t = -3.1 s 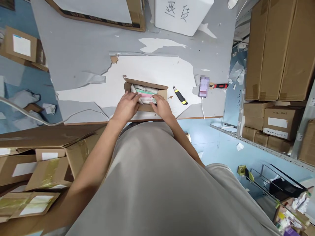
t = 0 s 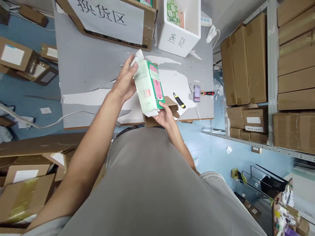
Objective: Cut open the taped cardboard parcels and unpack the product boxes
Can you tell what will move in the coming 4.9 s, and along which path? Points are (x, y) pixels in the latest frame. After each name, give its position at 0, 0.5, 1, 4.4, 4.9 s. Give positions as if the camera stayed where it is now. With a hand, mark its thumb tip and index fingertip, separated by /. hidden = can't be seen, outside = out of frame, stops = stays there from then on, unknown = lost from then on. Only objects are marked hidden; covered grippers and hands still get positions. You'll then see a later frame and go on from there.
open cardboard box with paper padding: (165, 111) (165, 111) (165, 111) (181, 155) (208, 230)
green and pink product box: (149, 87) (136, 85) (143, 86) hidden hidden
left hand: (140, 60)/(136, 56) (128, 60)/(130, 68) (143, 70)/(133, 63) (179, 136)/(177, 140) (201, 208)/(193, 202)
right hand: (156, 99)/(153, 98) (143, 108)/(151, 96) (142, 110)/(148, 94) unknown

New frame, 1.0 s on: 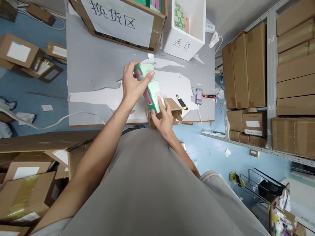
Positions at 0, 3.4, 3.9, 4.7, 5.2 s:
open cardboard box with paper padding: (168, 113) (182, 156) (208, 232) (212, 186) hidden
green and pink product box: (149, 87) hidden hidden hidden outside
left hand: (152, 73)/(143, 65) (181, 138)/(178, 141) (201, 209)/(193, 204) (169, 128)/(164, 130) (121, 116)/(128, 116)

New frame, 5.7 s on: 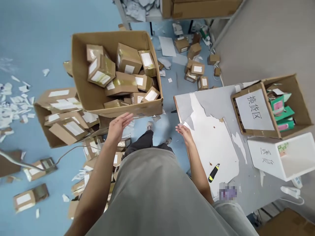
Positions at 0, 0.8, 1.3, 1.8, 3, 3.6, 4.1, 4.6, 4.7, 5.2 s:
small taped cardboard parcel: (101, 70) (101, 70) (128, 78) (157, 87) (201, 119) stops
large taped cardboard parcel: (122, 84) (122, 84) (122, 84) (122, 84) (122, 84) (110, 83) (129, 41) (241, 135) (235, 139) (216, 139)
left hand: (128, 117)/(130, 114) (102, 85)/(103, 86) (90, 81)/(87, 82) (134, 68)/(137, 76) (112, 91)/(111, 92) (113, 92)/(113, 93) (115, 69)/(114, 66) unknown
right hand: (178, 125)/(177, 125) (115, 87)/(118, 87) unknown

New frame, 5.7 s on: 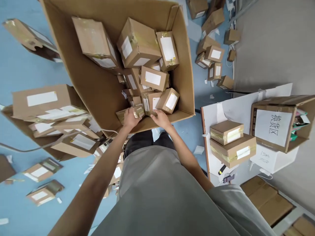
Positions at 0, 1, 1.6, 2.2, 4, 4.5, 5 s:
small taped cardboard parcel: (130, 115) (189, 89) (230, 121) (227, 121) stops
long taped cardboard parcel: (138, 43) (138, 43) (138, 43) (138, 43) (139, 40) (203, 96) (260, 145)
left hand: (142, 117)/(135, 107) (180, 106)/(175, 82) (213, 131)/(218, 119) (156, 107)/(154, 99) (155, 68)/(132, 24) unknown
right hand: (151, 115)/(150, 111) (187, 117)/(187, 110) (219, 144)/(216, 140) (173, 112)/(172, 108) (148, 117)/(149, 113) (192, 134)/(208, 126) (248, 184)/(247, 173)

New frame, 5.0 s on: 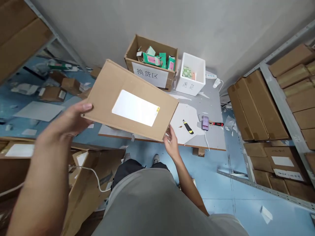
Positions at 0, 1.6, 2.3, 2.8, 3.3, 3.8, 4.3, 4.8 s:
long taped cardboard parcel: (132, 103) (159, 108) (169, 91) (168, 98) (163, 127) (163, 126) (161, 126) (159, 127)
right hand: (162, 132)/(166, 122) (191, 100)/(181, 104) (194, 104)/(194, 103) (187, 113)/(186, 107) (173, 129)/(176, 129) (176, 138)/(178, 137) (174, 137)/(174, 134) (178, 132)/(176, 130)

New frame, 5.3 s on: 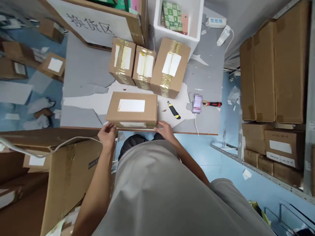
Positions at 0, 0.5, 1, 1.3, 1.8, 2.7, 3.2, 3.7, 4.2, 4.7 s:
small taped cardboard parcel: (144, 67) (144, 67) (144, 67) (144, 67) (144, 67) (144, 67) (146, 70) (157, 70) stops
large taped cardboard parcel: (170, 68) (170, 68) (170, 68) (170, 68) (170, 68) (170, 68) (170, 70) (182, 66) stops
small taped cardboard parcel: (123, 61) (123, 61) (123, 61) (123, 61) (123, 61) (123, 61) (127, 63) (138, 65) stops
long taped cardboard parcel: (132, 110) (138, 113) (150, 112) (136, 113) (120, 113) (124, 112) (124, 112) (124, 112) (128, 112) (132, 111)
black and yellow utility knife: (174, 110) (174, 110) (174, 110) (174, 110) (174, 110) (174, 110) (174, 110) (173, 110) (164, 107) (116, 110)
left hand: (115, 125)/(112, 123) (118, 115)/(114, 112) (136, 118)/(138, 113) (113, 114)/(113, 113) (98, 113)/(100, 114) (108, 76)/(98, 71) (126, 78)/(123, 77) (131, 82)/(121, 75) (101, 108)/(97, 102) (105, 111)/(109, 107)
right hand: (153, 128)/(153, 122) (157, 114)/(157, 114) (170, 113)/(171, 115) (153, 115)/(153, 115) (108, 115)/(112, 115) (175, 91)/(185, 91) (175, 85)/(178, 80) (170, 106)/(179, 102) (164, 110)/(165, 106) (118, 112)/(118, 107)

